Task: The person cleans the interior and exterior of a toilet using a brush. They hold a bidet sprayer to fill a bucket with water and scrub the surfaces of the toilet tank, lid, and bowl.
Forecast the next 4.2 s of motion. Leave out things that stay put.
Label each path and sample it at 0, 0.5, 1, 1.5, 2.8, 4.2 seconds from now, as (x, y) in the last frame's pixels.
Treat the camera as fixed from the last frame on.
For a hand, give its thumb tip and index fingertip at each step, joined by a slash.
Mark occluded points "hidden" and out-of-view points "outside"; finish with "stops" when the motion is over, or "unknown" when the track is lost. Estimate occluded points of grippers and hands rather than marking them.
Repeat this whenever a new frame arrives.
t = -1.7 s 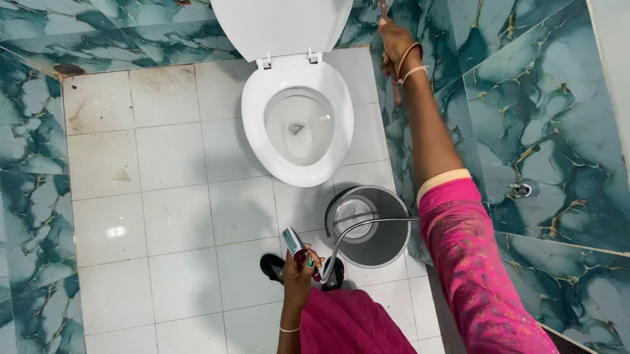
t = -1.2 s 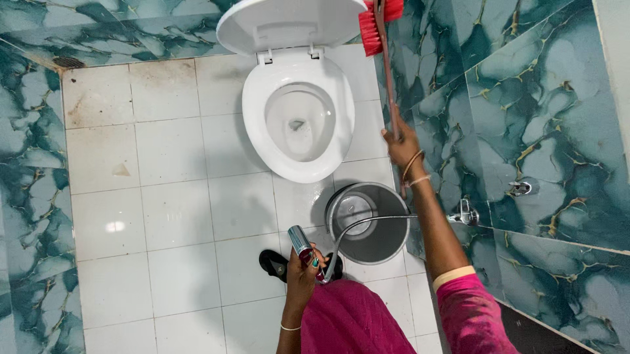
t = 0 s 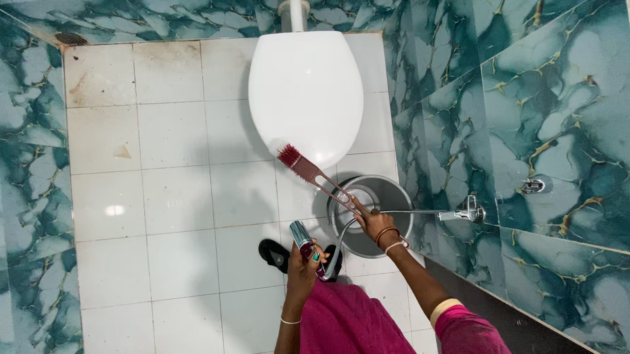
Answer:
red toilet brush: (320, 181) (312, 132) (346, 92) (356, 101) (288, 63) (358, 113)
chrome bidet sprayer with hose: (304, 242) (300, 238) (288, 235) (278, 218) (268, 217) (278, 224)
left hand: (318, 251)/(316, 240) (314, 249)/(311, 238) (303, 246)/(302, 235) (290, 229)/(290, 220) (279, 227)/(282, 218) (292, 233)/(293, 225)
right hand: (356, 218)/(354, 196) (332, 181)/(338, 162) (342, 139)/(354, 121) (354, 149)/(366, 130) (310, 99)/(313, 75) (353, 162)/(366, 148)

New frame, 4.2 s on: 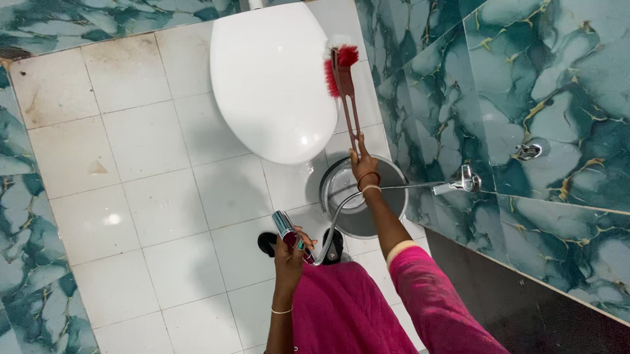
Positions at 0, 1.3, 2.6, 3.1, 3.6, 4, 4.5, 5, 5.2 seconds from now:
red toilet brush: (348, 98) (341, 114) (294, 36) (246, 83) (345, 112) (272, 160) (335, 106) (364, 167) (400, 188)
chrome bidet sprayer with hose: (286, 231) (262, 238) (262, 234) (258, 238) (258, 246) (276, 244) (292, 262) (317, 298) (349, 320)
left hand: (302, 239)/(302, 229) (277, 243)/(277, 234) (276, 244)/(276, 234) (271, 248)/(273, 236) (274, 255)/(273, 241) (293, 251)/(289, 242) (312, 269)/(303, 258) (334, 309)/(327, 303) (363, 336)/(355, 316)
right hand: (350, 149)/(361, 132) (339, 161)/(353, 142) (308, 82)/(316, 58) (282, 117)/(279, 93) (359, 155)/(366, 133) (313, 189)/(307, 168) (339, 152)/(349, 134) (368, 203)/(375, 183) (398, 221)/(406, 201)

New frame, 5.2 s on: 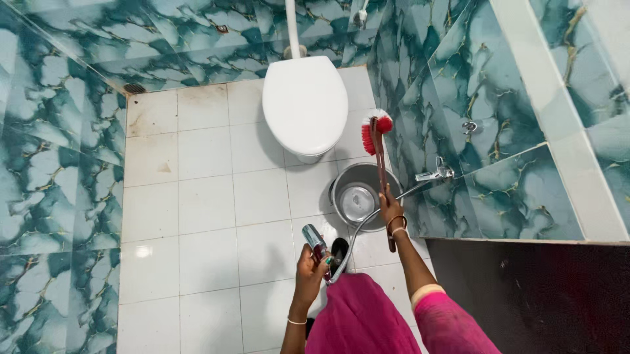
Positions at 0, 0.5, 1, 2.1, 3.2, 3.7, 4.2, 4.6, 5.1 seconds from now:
red toilet brush: (381, 167) (410, 246) (433, 258) (471, 258) (472, 261) (473, 261) (472, 258) (471, 258) (466, 259)
chrome bidet sprayer with hose: (317, 244) (349, 289) (377, 298) (431, 316) (429, 313) (441, 317) (449, 320) (445, 318) (441, 324)
left hand: (327, 259)/(323, 242) (359, 303)/(355, 291) (385, 317)/(375, 304) (434, 332)/(429, 324) (430, 330)/(424, 321) (438, 334)/(434, 324) (447, 339)/(443, 325) (446, 336)/(439, 325) (443, 341)/(438, 334)
right hand: (378, 195)/(387, 181) (415, 275)/(404, 270) (434, 291)/(425, 287) (475, 300)/(460, 283) (476, 308)/(459, 292) (476, 308)/(461, 291) (475, 305)/(461, 285) (474, 305)/(460, 285) (469, 305)/(455, 286)

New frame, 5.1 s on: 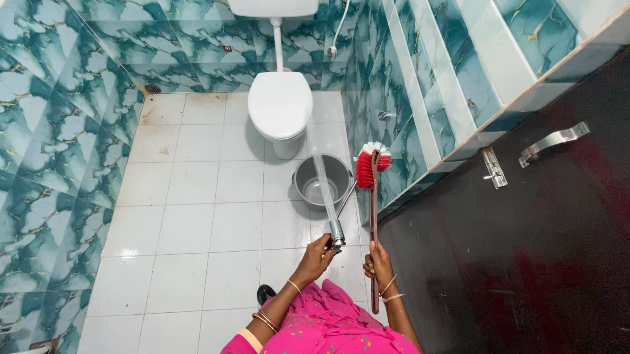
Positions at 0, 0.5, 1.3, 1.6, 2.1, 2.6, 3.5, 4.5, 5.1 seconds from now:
red toilet brush: (374, 209) (368, 211) (373, 214) (371, 214) (370, 215) (368, 214) (365, 212) (349, 204) (337, 201)
chrome bidet sprayer with hose: (336, 235) (323, 235) (340, 237) (327, 233) (326, 231) (326, 230) (320, 218) (305, 200) (295, 206)
left hand: (336, 248)/(333, 242) (325, 246)/(321, 240) (338, 250)/(335, 243) (329, 244)/(324, 238) (326, 246)/(322, 238) (326, 245)/(322, 239) (320, 231)/(316, 224) (304, 212)/(302, 205) (295, 218)/(294, 213)
right hand: (371, 243)/(367, 236) (367, 244)/(363, 236) (372, 247)/(368, 239) (370, 248)/(366, 240) (369, 250)/(363, 243) (367, 249)/(364, 241) (365, 247)/(362, 238) (347, 236)/(344, 228) (332, 232)/(332, 224)

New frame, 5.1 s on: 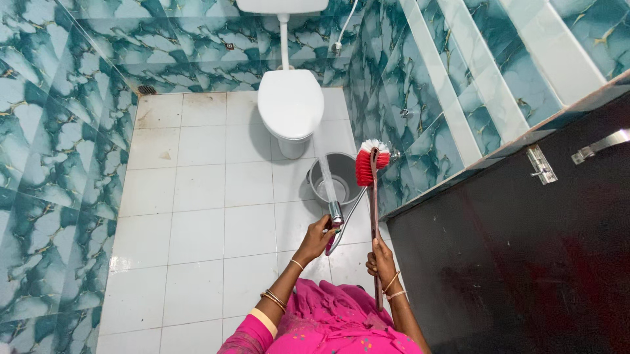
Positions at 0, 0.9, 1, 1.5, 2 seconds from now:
red toilet brush: (375, 207) (363, 206) (362, 203) (340, 178) (315, 154)
chrome bidet sprayer with hose: (335, 216) (325, 204) (325, 201) (294, 176) (281, 169)
left hand: (336, 229)/(334, 223) (325, 213)/(324, 207) (326, 212)/(322, 206) (300, 187)/(296, 183) (286, 177)/(285, 175)
right hand: (374, 240)/(370, 231) (365, 239)/(363, 228) (364, 235)/(361, 225) (340, 197)/(339, 194) (311, 164)/(319, 160)

